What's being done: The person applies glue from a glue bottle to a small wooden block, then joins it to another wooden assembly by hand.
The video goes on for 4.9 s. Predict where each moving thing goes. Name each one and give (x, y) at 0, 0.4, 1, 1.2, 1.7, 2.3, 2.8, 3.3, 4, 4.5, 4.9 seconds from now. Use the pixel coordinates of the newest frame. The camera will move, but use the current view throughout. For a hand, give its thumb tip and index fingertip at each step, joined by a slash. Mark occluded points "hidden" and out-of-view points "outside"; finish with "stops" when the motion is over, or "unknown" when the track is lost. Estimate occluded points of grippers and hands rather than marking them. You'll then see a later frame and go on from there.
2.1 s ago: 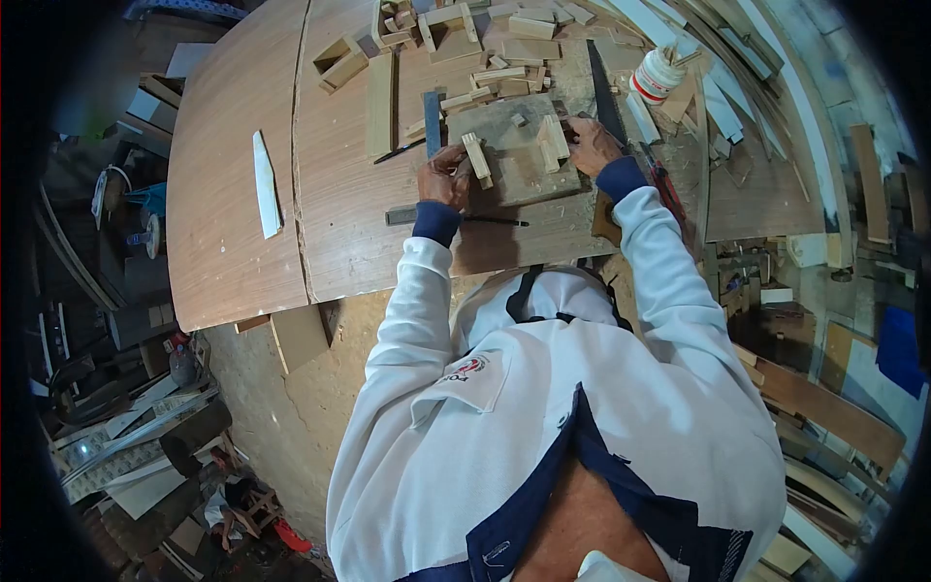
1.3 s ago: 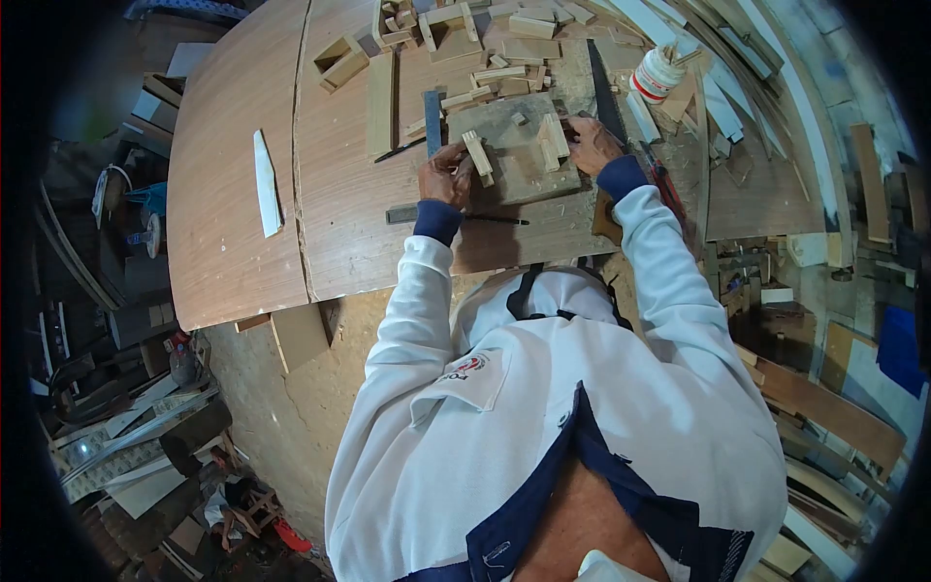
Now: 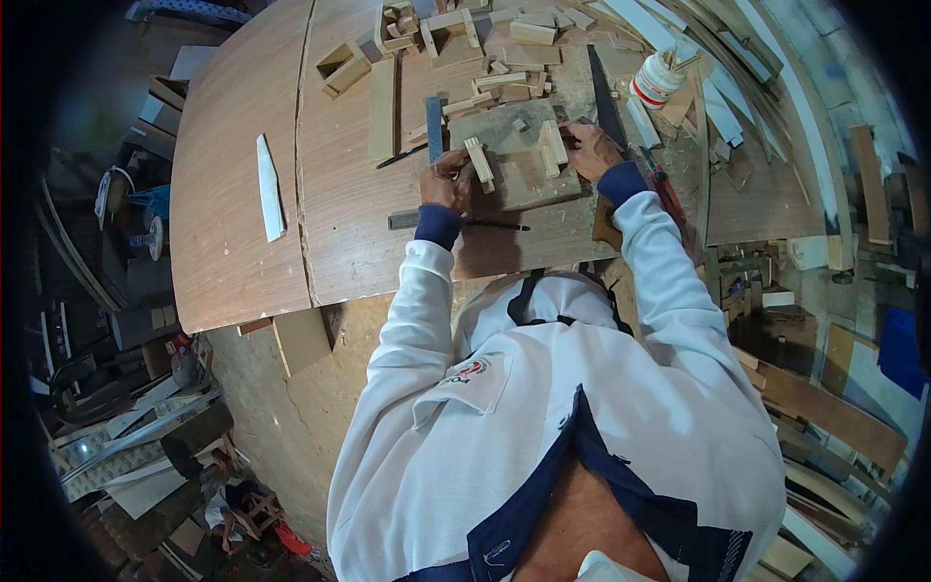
U-shaped wooden assembly: (479, 163) (478, 163) (479, 167) (476, 171) (475, 170) (479, 184) (487, 188) (498, 189) (510, 189) stops
left hand: (464, 170)/(469, 151) (468, 167)/(468, 148) (459, 139)/(457, 135) (465, 136)/(466, 139) (465, 138)/(469, 142) (465, 154)/(474, 138) (478, 156)/(483, 147) (487, 154)/(494, 147) (499, 152)/(506, 143) (507, 155)/(512, 142) (501, 148)/(507, 139)
right hand: (559, 143)/(562, 136) (559, 143)/(560, 131) (515, 204)/(517, 193) (490, 169)/(490, 182) (487, 157)/(482, 172) (503, 153)/(499, 152) (509, 165)/(502, 141) (517, 162)/(511, 138) (528, 166)/(520, 134) stops

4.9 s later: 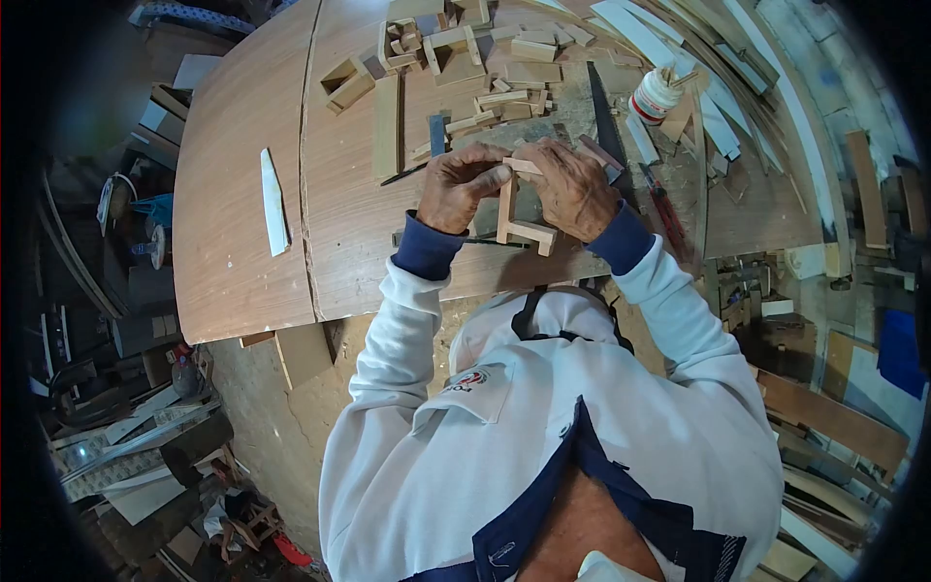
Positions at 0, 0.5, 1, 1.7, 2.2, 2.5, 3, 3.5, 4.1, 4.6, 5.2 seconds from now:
U-shaped wooden assembly: (515, 205) (513, 183) (518, 178) (530, 179) (499, 175) (499, 166) (496, 171) (500, 169) (489, 180) (494, 178) (500, 184)
left hand: (505, 170)/(510, 160) (496, 168)/(494, 142) (505, 169)/(510, 149) (517, 167)/(523, 148) (489, 162)/(486, 150) (484, 160)/(479, 145) (484, 172)/(483, 156) (488, 173)/(490, 157) (468, 176)/(465, 163) (479, 179)/(478, 162) (487, 186)/(494, 149)
right hand: (535, 182)/(523, 152) (541, 175)/(535, 140) (537, 175)/(534, 147) (545, 167)/(541, 146) (614, 119)/(606, 110) (597, 148)/(590, 145) (596, 167)/(590, 163) (593, 181)/(592, 188) (605, 193)/(605, 207) (600, 185)/(599, 184) (598, 197)/(600, 196)

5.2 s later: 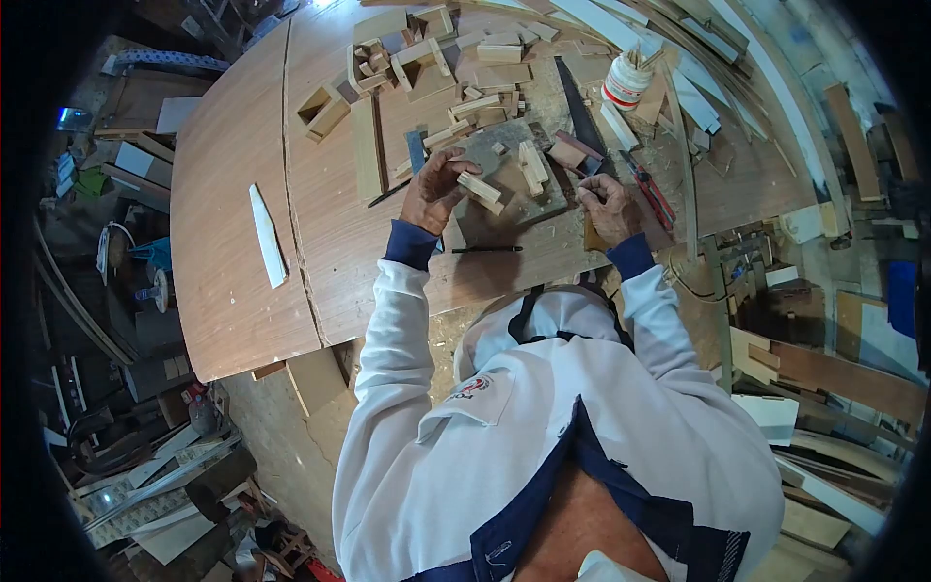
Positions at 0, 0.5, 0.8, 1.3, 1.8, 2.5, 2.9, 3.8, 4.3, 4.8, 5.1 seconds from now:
U-shaped wooden assembly: (480, 192) (477, 191) (474, 193) (473, 194) (469, 196) (467, 191) stops
left hand: (468, 196)/(469, 157) (471, 199)/(446, 159) (466, 203)/(441, 155) (466, 201)/(442, 158) (467, 200)/(441, 157) (462, 200)/(441, 155) (461, 195)/(436, 154) (472, 194)/(436, 158) (458, 199)/(440, 157) (463, 193)/(437, 157) (429, 194)/(413, 163)
right hand: (581, 190)/(583, 189) (539, 190)/(554, 175) (531, 193)/(546, 176) (535, 192)/(547, 177) (534, 192)/(548, 179) (530, 193)/(548, 179) (532, 194)/(548, 180) stops

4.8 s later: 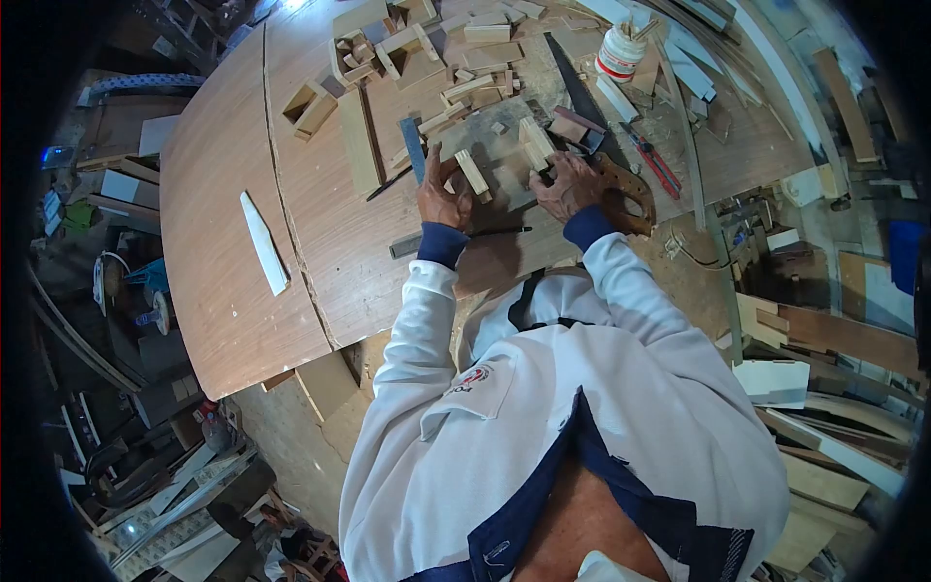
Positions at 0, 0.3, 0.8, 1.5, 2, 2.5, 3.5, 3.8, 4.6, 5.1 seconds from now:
short wooden strip: (442, 118) (442, 118) (442, 118) (421, 96) (548, 156) (529, 180) (522, 181) (522, 180) (535, 189) (542, 190)
left hand: (466, 176)/(436, 142) (431, 180)/(412, 150) (434, 124)/(426, 99) (417, 99)/(389, 84) (525, 189)/(504, 128) (444, 192)/(417, 166) (452, 170)/(441, 167) (465, 171)/(454, 165) (498, 214)/(476, 175) (544, 205)/(532, 197)
right hand: (536, 174)/(552, 155) (541, 177)/(555, 157) (581, 176)/(591, 160) (606, 156)/(610, 156) (548, 169)/(537, 174) (538, 178)/(533, 187) (535, 174)/(530, 185) (534, 174)/(529, 184) (559, 180)/(546, 185) (578, 199)/(568, 189)

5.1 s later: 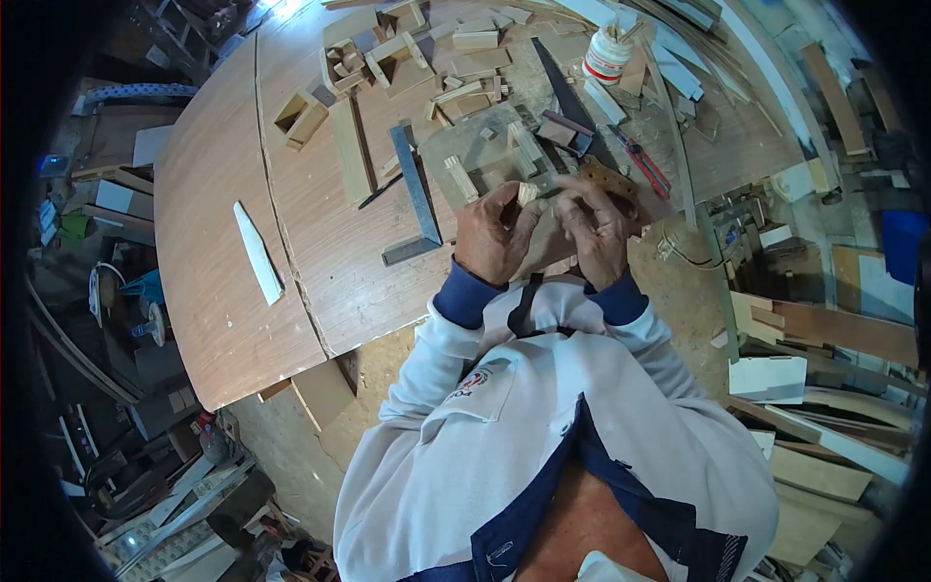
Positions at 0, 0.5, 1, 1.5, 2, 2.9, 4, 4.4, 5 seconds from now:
short wooden strip: (529, 192) (511, 227) (531, 220) (513, 200) (505, 197) stops
left hand: (533, 208)/(521, 200) (516, 230)/(501, 214) (508, 236)/(506, 228) (497, 219)/(484, 209) (463, 219)/(440, 212) (464, 194)/(432, 191) (461, 204)/(437, 195) (464, 219)/(438, 205) (484, 213)/(473, 196)
right hand: (566, 201)/(557, 191) (548, 237)/(537, 241) (542, 220)/(542, 217) (524, 194)/(518, 199) (517, 192)/(514, 199) stops

